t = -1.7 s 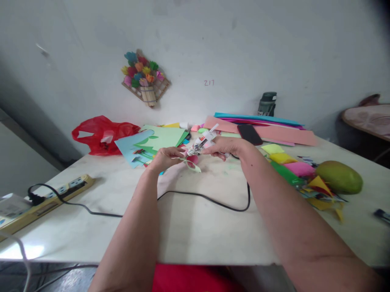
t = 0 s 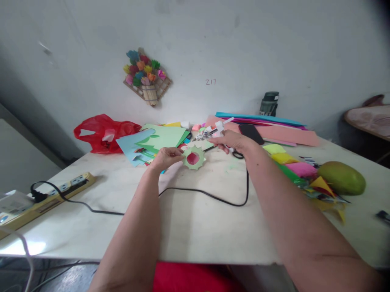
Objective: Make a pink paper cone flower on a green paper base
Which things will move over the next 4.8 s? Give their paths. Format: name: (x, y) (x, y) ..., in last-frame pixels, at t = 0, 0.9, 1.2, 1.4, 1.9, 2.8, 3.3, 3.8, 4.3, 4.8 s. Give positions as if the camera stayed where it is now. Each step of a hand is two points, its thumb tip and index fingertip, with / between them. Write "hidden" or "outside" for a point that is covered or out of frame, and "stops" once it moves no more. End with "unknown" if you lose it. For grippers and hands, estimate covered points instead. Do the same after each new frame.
white hot glue gun: (211, 132) (206, 136) (200, 144) (199, 146) (202, 151) hidden hidden hidden hidden hidden
light green scalloped paper ring: (194, 158) (191, 157) (188, 156) (186, 157) (182, 148) (185, 144) (184, 135) (185, 133) (184, 137) (184, 143)
pink paper cone: (193, 158) (190, 157) (187, 156) (186, 157) (180, 149) (185, 144) (183, 135) (184, 134) (184, 137) (183, 142)
left hand: (184, 158)/(181, 158) (182, 157)/(178, 159) (179, 158)/(175, 159) (180, 159)/(174, 159) (174, 150)/(169, 152) (172, 147)/(169, 148) (166, 136)/(165, 130) (183, 149)/(174, 120) (192, 154)/(182, 124) (171, 133)/(176, 133)
right hand: (208, 141)/(215, 143) (201, 144)/(205, 141) (201, 150)/(204, 145) (202, 151)/(204, 146) (205, 155)/(202, 147) (186, 162)/(190, 149) (179, 151)/(179, 142) (181, 149)/(183, 140) (182, 150)/(185, 144) (183, 156)/(185, 145)

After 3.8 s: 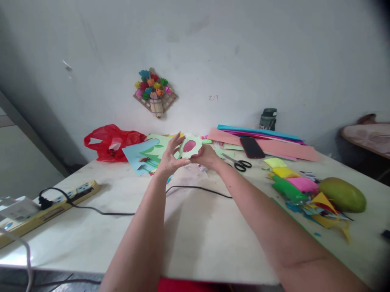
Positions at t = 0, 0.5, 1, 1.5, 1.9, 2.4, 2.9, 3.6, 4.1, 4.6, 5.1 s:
light green scalloped paper ring: (191, 146) (190, 149) (189, 154) (188, 158) (188, 157) (188, 157) (188, 157) (188, 157) (189, 153) (198, 141) (192, 138)
pink paper cone: (190, 146) (189, 149) (189, 153) (187, 158) (188, 157) (187, 157) (187, 157) (188, 157) (190, 153) (198, 142) (191, 145)
left hand: (190, 161)/(182, 134) (198, 166)/(188, 137) (178, 145)/(182, 144) (181, 149)/(181, 153) (182, 149)/(180, 154) (182, 150)/(180, 153) (183, 150)/(181, 154) (183, 151)/(183, 151) (175, 147)/(176, 156) (194, 162)/(187, 148) (198, 156)/(190, 150)
right hand: (186, 160)/(189, 152) (187, 161)/(190, 155) (188, 167)/(190, 156) (188, 171)/(190, 159) (188, 171)/(188, 158) (188, 171)/(188, 157) (187, 171)/(189, 158) (188, 170)/(189, 157) (189, 166)/(190, 154) (190, 153)/(194, 152) unknown

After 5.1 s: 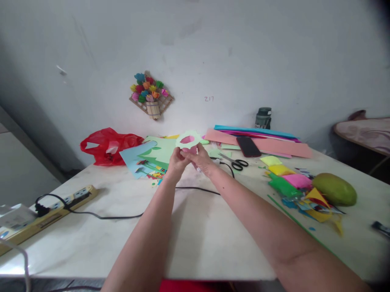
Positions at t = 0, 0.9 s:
light green scalloped paper ring: (188, 140) (176, 145)
pink paper cone: (188, 146) (177, 158)
left hand: (194, 156)/(186, 151) (186, 154)/(184, 152)

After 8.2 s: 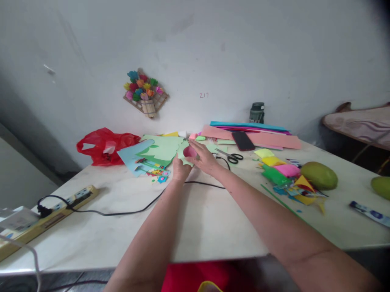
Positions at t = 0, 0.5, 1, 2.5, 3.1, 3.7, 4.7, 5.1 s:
light green scalloped paper ring: (188, 152) (189, 150) (190, 149) (197, 156) (203, 157) (201, 154) (201, 157) (201, 158)
right hand: (186, 158)/(186, 142) (199, 144)/(196, 139) (198, 149)/(198, 140) (197, 158)/(198, 155) (204, 154)/(207, 159) stops

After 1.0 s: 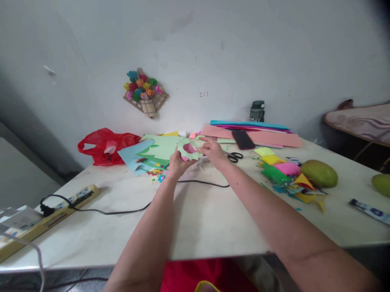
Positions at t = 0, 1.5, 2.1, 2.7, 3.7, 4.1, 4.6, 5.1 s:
light green scalloped paper ring: (190, 148) (196, 155) (202, 156) (200, 154) (200, 156) (201, 158) stops
right hand: (198, 149)/(197, 139) (197, 157)/(198, 155) (204, 154)/(207, 158) (204, 154)/(207, 159) (202, 155)/(206, 159) (202, 156)/(205, 159) (202, 155)/(203, 156) (202, 154)/(201, 155)

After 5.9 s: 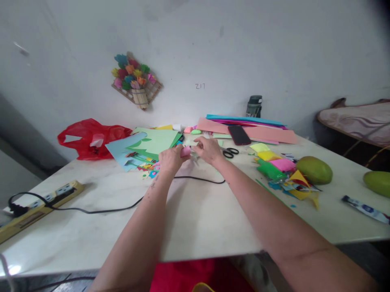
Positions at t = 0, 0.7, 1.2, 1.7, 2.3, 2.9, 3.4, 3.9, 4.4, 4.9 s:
light green scalloped paper ring: (194, 155) (195, 152) (194, 149) (194, 151) (205, 137) (200, 142) (181, 139) (175, 155) stops
pink paper cone: (185, 152) (189, 150) (189, 151) (186, 150) (154, 150) (154, 148) (154, 148) (154, 147) (157, 151) (158, 154)
left hand: (190, 156)/(182, 151) (187, 152)/(187, 148) (191, 155)/(188, 149) (190, 154)/(185, 150) (153, 134)/(150, 137) (161, 140)/(156, 135) unknown
right hand: (193, 146)/(194, 143) (196, 147)/(202, 150) (195, 148)/(200, 152) (197, 147)/(205, 150) (207, 138)/(206, 138) (202, 143)/(203, 141) (185, 139)/(187, 137) (179, 154)/(176, 144) (179, 153)/(174, 144) (181, 153)/(174, 147)

